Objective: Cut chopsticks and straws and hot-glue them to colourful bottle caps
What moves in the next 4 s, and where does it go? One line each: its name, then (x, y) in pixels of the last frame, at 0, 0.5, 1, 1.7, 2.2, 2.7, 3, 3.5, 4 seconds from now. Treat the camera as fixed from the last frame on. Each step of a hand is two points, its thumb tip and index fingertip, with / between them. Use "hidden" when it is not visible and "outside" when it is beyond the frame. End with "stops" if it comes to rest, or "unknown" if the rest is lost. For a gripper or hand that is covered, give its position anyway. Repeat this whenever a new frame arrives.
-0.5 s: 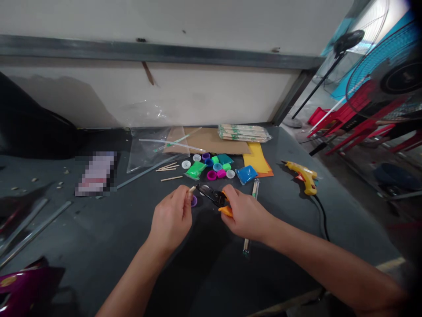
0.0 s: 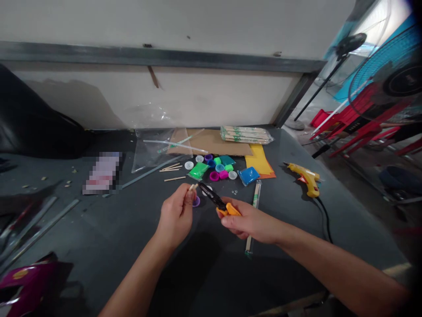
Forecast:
right hand: (223, 222)/(224, 217) (225, 215)/(225, 209) (219, 219)/(219, 216) (226, 214)/(224, 202) (228, 214)/(224, 203) (225, 218)/(224, 211) (226, 217)/(224, 205) (228, 214)/(225, 200) (228, 214)/(226, 203)

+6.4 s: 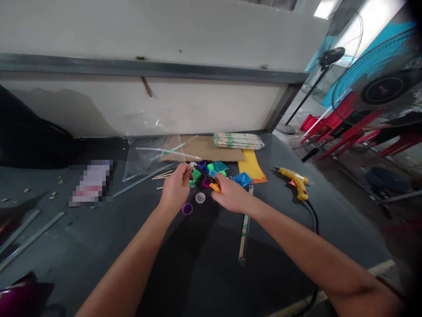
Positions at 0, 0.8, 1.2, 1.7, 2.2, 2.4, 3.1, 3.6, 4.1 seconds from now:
orange-handled cutting pliers: (212, 183) (211, 193) (215, 188) (218, 201) (218, 204) (217, 204) (225, 220) stops
short chopstick pieces: (190, 168) (188, 178) (180, 176) (178, 187) (183, 188) (184, 188) (189, 190) (189, 190) hidden
purple bottle cap: (187, 209) (187, 209) (187, 209) (187, 209) (187, 209) (187, 209) (187, 209) (188, 210) (196, 192)
left hand: (190, 172)/(192, 175) (188, 181)/(191, 185) (182, 178)/(185, 182) (181, 179)/(181, 182) (187, 192)/(189, 197) (190, 191)/(192, 193) (161, 167)/(163, 165) (189, 216)/(186, 204) (193, 197)/(197, 193)
right hand: (213, 192)/(215, 185) (214, 202)/(214, 188) (215, 196)/(216, 189) (220, 210)/(230, 198) (217, 209)/(228, 198) (215, 208)/(226, 198) (223, 204)/(229, 196) (203, 202)/(201, 193) (204, 208)/(207, 197)

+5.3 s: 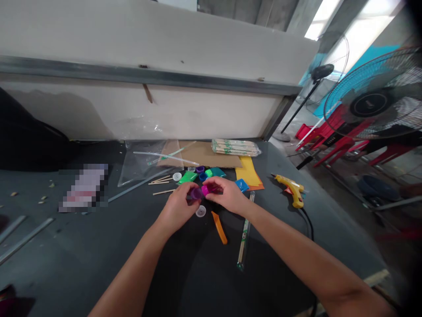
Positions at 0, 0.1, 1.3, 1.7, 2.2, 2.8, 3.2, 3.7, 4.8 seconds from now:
magenta bottle cap: (206, 189) (205, 191) (206, 191) (203, 195) (198, 199) (196, 193) (194, 196) (192, 195) (192, 203)
magenta bottle cap: hidden hidden (218, 188) (210, 194) (219, 189) (224, 192) stops
yellow hot glue gun: (292, 188) (292, 188) (292, 188) (292, 188) (292, 188) (292, 188) (292, 188) (292, 187) (260, 185)
left hand: (196, 200)/(199, 190) (198, 201)/(201, 191) (192, 193)/(190, 182) (200, 197)/(203, 195) (199, 199)/(200, 196) (201, 196)/(204, 183) (198, 196)/(196, 192) (197, 197)/(193, 192) unknown
right hand: (206, 196)/(203, 185) (206, 199)/(202, 188) (218, 190)/(215, 186) (209, 197)/(205, 192) (217, 191)/(211, 188) (224, 194)/(223, 192) (261, 189)/(258, 187) (290, 196)/(295, 199) (254, 192)/(251, 192)

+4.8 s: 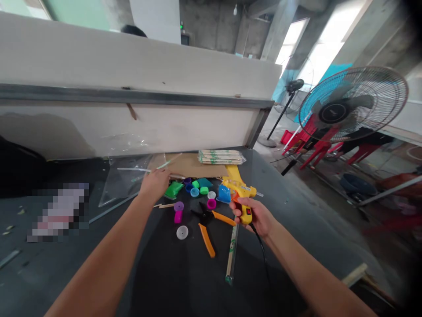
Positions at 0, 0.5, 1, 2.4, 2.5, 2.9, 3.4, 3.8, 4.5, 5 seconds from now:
yellow hot glue gun: (242, 193) (242, 199) (226, 176) (296, 147) (252, 166) (222, 188) stops
long pale wrapped straw: hidden (168, 200) (155, 189) (151, 197) stops
clear plastic bag: (131, 171) (131, 171) (127, 186) stops
right hand: (237, 200)/(235, 201) (237, 204)/(230, 207) (225, 177)/(219, 186) (295, 147)/(278, 157) (256, 162)/(245, 173) (221, 186)/(215, 198) (220, 187)/(214, 199) (219, 188)/(214, 200) stops

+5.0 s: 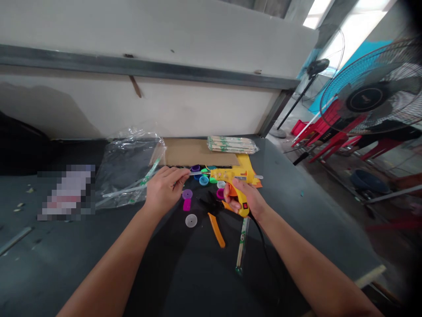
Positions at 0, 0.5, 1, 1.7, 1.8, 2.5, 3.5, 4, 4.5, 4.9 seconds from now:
right hand: (233, 179)/(228, 193) (232, 179)/(227, 194) (233, 180)/(228, 194) (233, 180)/(228, 194) (234, 180)/(229, 194) (236, 180)/(229, 195) (231, 190)/(228, 192) (226, 194)/(225, 200) (230, 192)/(228, 198) (231, 192)/(229, 197)

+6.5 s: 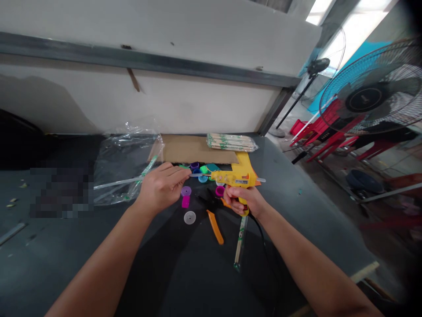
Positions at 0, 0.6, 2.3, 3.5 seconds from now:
yellow hot glue gun: (238, 180) (238, 177) (239, 179) (233, 189)
long pale wrapped straw: (153, 179) (150, 180) (141, 179) (141, 179)
left hand: (184, 177)/(193, 177) (180, 173)/(188, 166) (161, 172)/(170, 165) (166, 169)/(167, 170)
right hand: (229, 190)/(231, 199) (231, 184)/(228, 189) (236, 185)/(236, 196) (221, 195)/(224, 194)

